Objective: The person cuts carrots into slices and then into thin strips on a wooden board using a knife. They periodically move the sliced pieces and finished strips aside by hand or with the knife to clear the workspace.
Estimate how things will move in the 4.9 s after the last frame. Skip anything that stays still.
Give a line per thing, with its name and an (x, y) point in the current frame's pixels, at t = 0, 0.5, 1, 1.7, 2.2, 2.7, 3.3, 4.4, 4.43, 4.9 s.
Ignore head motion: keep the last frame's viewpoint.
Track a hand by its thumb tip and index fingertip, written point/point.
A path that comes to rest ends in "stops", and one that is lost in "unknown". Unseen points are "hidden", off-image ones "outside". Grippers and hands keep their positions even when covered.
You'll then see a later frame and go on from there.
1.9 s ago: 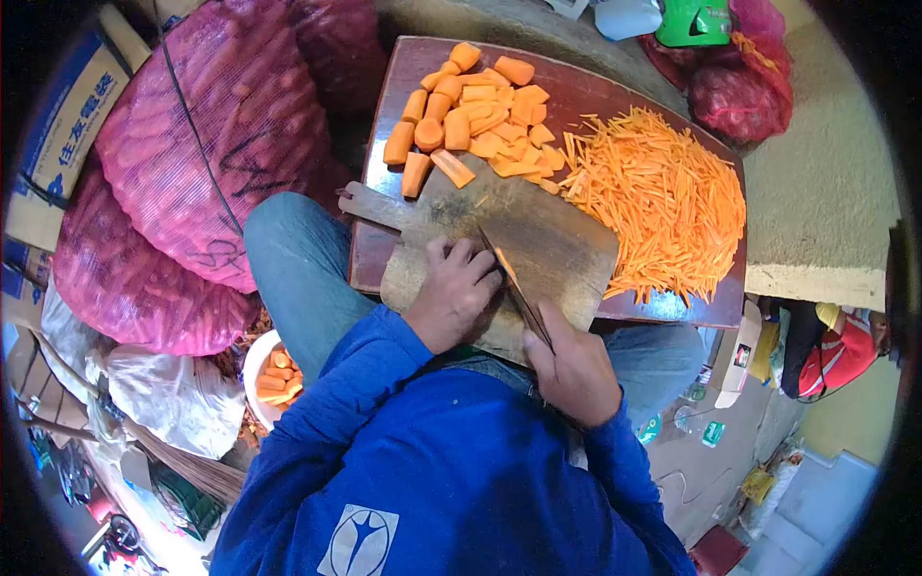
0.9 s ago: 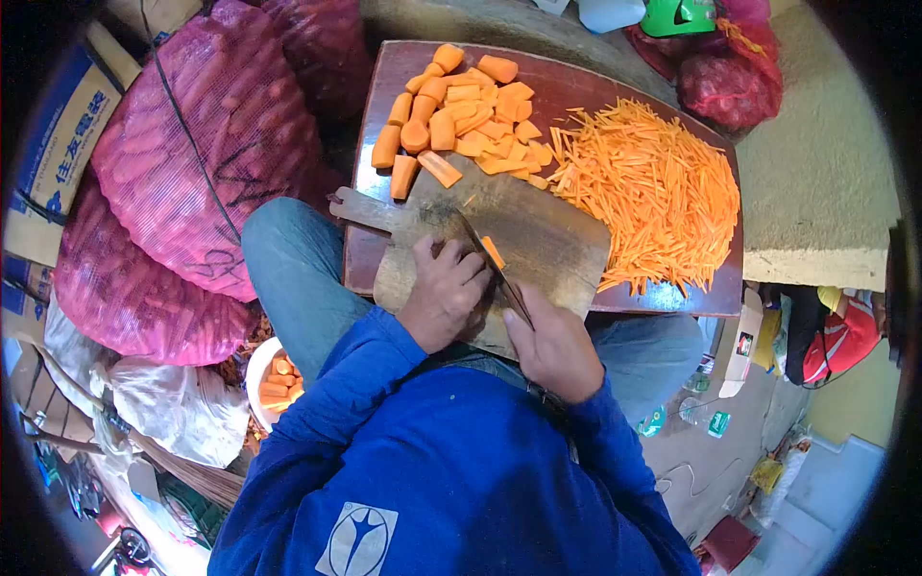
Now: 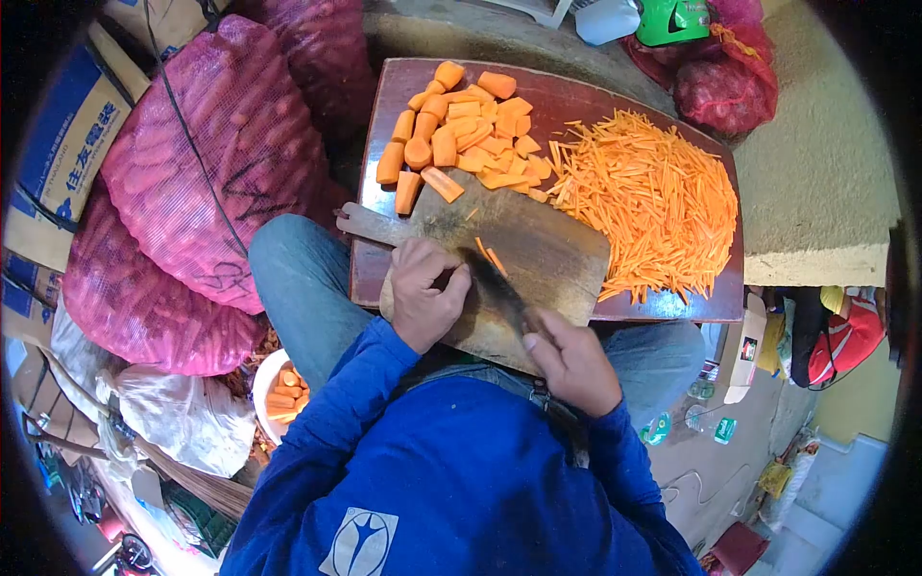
dark-bladed kitchen knife: (501, 292) (653, 222) (559, 262) (561, 260) (562, 260) (525, 304) (515, 288) (498, 281) (496, 276) (492, 272)
stack of carrot slices: hidden hidden hidden (474, 123) (510, 250) (507, 283) (503, 279) (498, 274) stops
left hand: (462, 267)/(459, 269) (473, 267)/(470, 261) (471, 147)/(473, 123) (459, 129)/(468, 119) (503, 247)/(505, 225) (503, 304)/(506, 283) (480, 313)/(504, 278) (482, 308)/(497, 282) stops
right hand: (525, 343)/(524, 320) (656, 255)/(652, 238) (572, 302)/(572, 284) (569, 304)/(572, 285) (568, 303)/(572, 284) (536, 357)/(543, 315) (524, 338)/(534, 310) (508, 326)/(517, 295) (508, 325)/(516, 294) (506, 319)/(512, 290)

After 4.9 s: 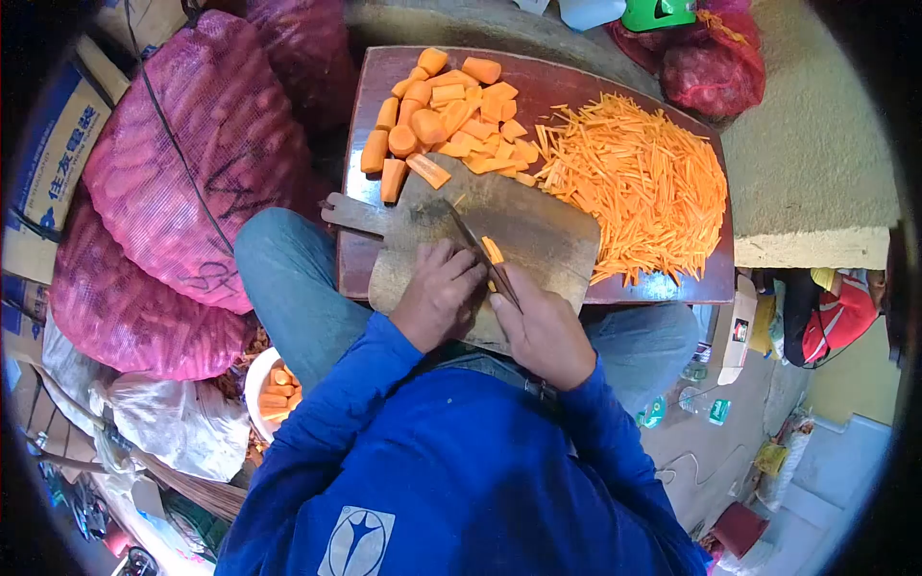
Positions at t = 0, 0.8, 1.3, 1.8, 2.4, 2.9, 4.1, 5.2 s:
dark-bladed kitchen knife: (483, 258) (486, 265) (524, 246) (578, 231) (570, 245) (584, 243) (511, 265) (507, 268)
carrot slice: hidden hidden hidden hidden hidden (504, 110) (503, 256) (502, 256)
left hand: (472, 297)/(484, 270) (473, 294)/(481, 270) (465, 278)/(469, 262) (466, 261)/(464, 253) (494, 133)/(500, 110) (500, 127)/(503, 98) (489, 282)/(502, 253) (478, 283)/(488, 256)
right hand: (499, 306)/(504, 276) (504, 314)/(508, 282) (537, 294)/(541, 262) (596, 270)/(598, 252) (580, 290)/(581, 272) (589, 286)/(590, 271) (524, 310)/(528, 283) (521, 318)/(525, 289)

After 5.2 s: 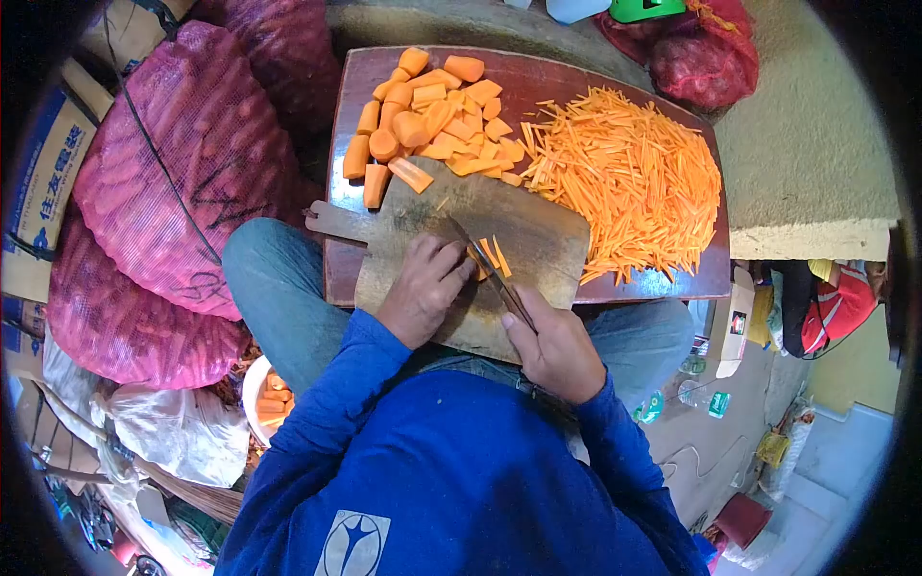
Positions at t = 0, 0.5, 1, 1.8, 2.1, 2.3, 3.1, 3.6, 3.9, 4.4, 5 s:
dark-bladed kitchen knife: (491, 272) (489, 272) (482, 271) (500, 275) (582, 232) (550, 248) (559, 251) (511, 271) (512, 278) (508, 292) (482, 264)
stack of carrot slices: (438, 117) (438, 117) (438, 117) (438, 117) (438, 117) (438, 117) (480, 178) (468, 252) (473, 256) (478, 263) (482, 252)
left hand: (464, 287)/(473, 260) (458, 287)/(466, 262) (457, 286)/(466, 260) (429, 246)/(427, 237) (439, 200)/(440, 178) (433, 137)/(427, 112) (470, 176)/(467, 147) (457, 281)/(456, 247) (464, 283)/(464, 254) (457, 286)/(471, 253) (455, 286)/(471, 256)
right hand: (507, 323)/(511, 293) (504, 326)/(509, 300) (499, 319)/(504, 299) (531, 315)/(528, 295) (592, 276)/(588, 264) (563, 293)/(561, 276) (566, 293)/(568, 275) (522, 317)/(528, 302) (525, 327)/(526, 296) (515, 334)/(521, 297) (497, 312)/(504, 282)

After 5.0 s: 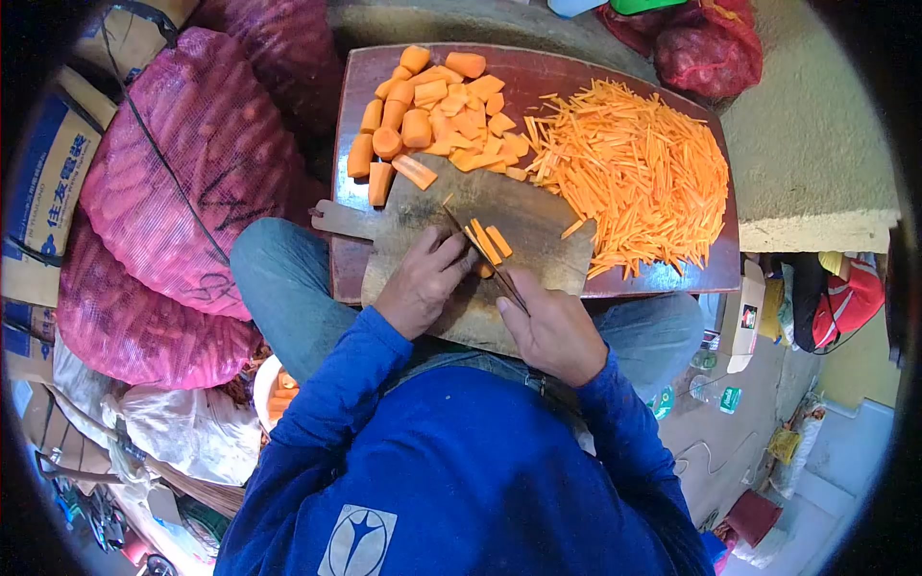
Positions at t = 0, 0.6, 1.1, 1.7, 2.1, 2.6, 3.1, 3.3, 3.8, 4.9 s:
dark-bladed kitchen knife: (487, 259) (488, 254) (481, 254) (478, 263) (478, 256) (477, 257) (471, 260) (476, 258) (474, 264) (471, 284)
left hand: (461, 282)/(476, 251) (456, 281)/(470, 251) (457, 283)/(466, 257) (455, 281)/(462, 255) (453, 281)/(464, 255) (456, 280)/(462, 258) (456, 282)/(463, 260) (453, 280)/(459, 258) (453, 282)/(460, 259) (422, 241)/(418, 234)
right hand: (503, 307)/(509, 277) (508, 304)/(512, 274) (501, 303)/(506, 278) (500, 313)/(503, 287) (501, 304)/(501, 278) (497, 301)/(498, 278) (493, 307)/(496, 287) (498, 303)/(500, 279) (494, 308)/(497, 285) (499, 326)/(499, 307)

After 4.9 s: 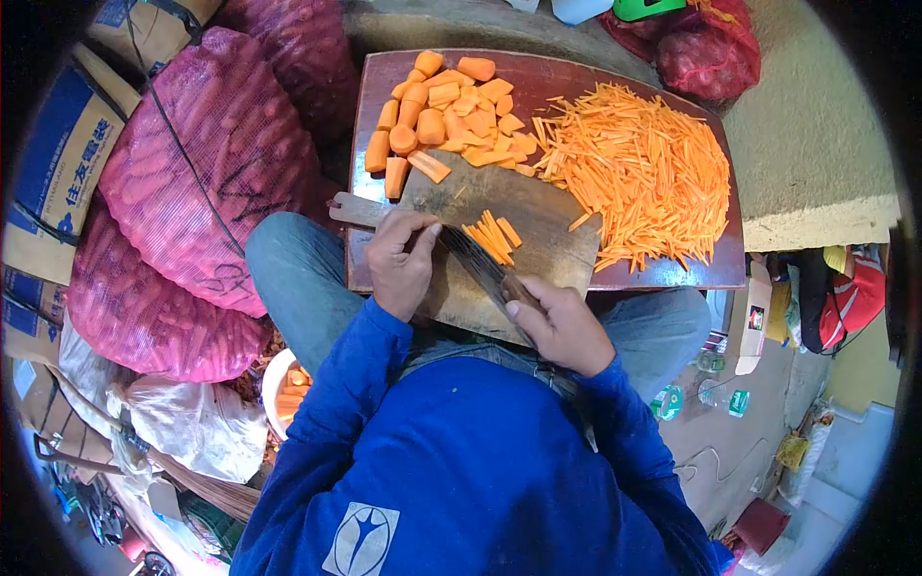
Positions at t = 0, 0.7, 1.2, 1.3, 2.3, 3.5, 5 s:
dark-bladed kitchen knife: (483, 269) (647, 174) (591, 191) (608, 184) (592, 190) (528, 264) (509, 269)
left hand: (435, 229)/(432, 223) (457, 244)/(454, 230) (461, 238)/(457, 229) (462, 240)/(458, 231) (494, 101)/(494, 79) (491, 267)/(494, 240) (476, 278)/(487, 249)
right hand: (509, 309)/(509, 292) (651, 200)/(648, 190) (613, 217)/(606, 196) (633, 210)/(627, 188) (613, 211)/(602, 186) (548, 310)/(546, 274) (514, 307)/(517, 273)

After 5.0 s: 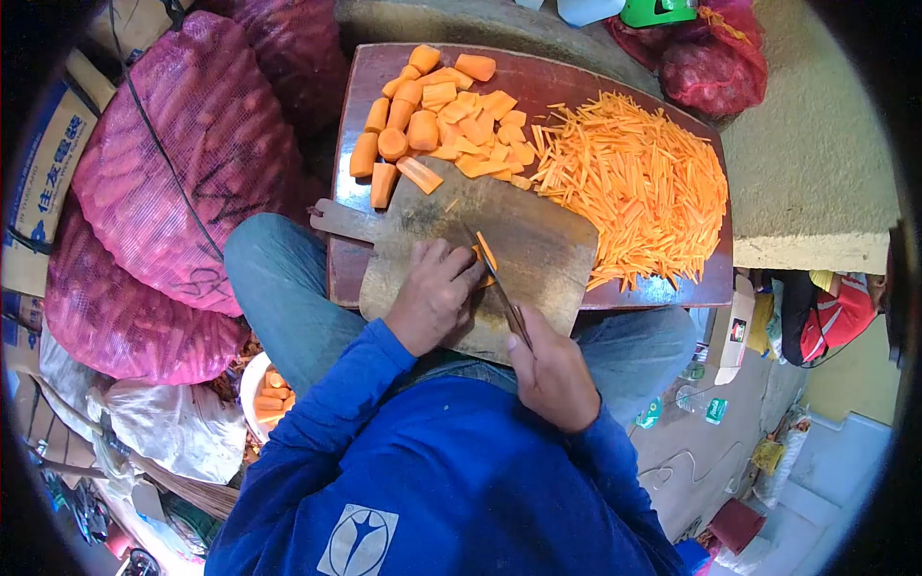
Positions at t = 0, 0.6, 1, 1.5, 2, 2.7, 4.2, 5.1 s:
dark-bladed kitchen knife: (503, 295) (484, 261) (489, 265) (487, 283) (476, 266) (469, 265) (488, 277) (554, 249)
stack of carrot slices: (484, 265) (481, 260) (479, 266) (482, 264) (482, 259) (481, 257) (514, 245) hidden
left hand: (465, 297)/(479, 269) (464, 298)/(478, 271) (461, 296)/(472, 267) (461, 297)/(471, 270) (457, 302)/(468, 273) (457, 298)/(465, 275) (471, 283)/(468, 264) (470, 236)/(467, 223)
right hand: (507, 336)/(511, 300) (499, 312)/(501, 279) (505, 321)/(504, 284) (498, 327)/(500, 296) (489, 314)/(490, 281) (481, 309)/(484, 276) (506, 330)/(508, 292) (574, 286)/(577, 262)

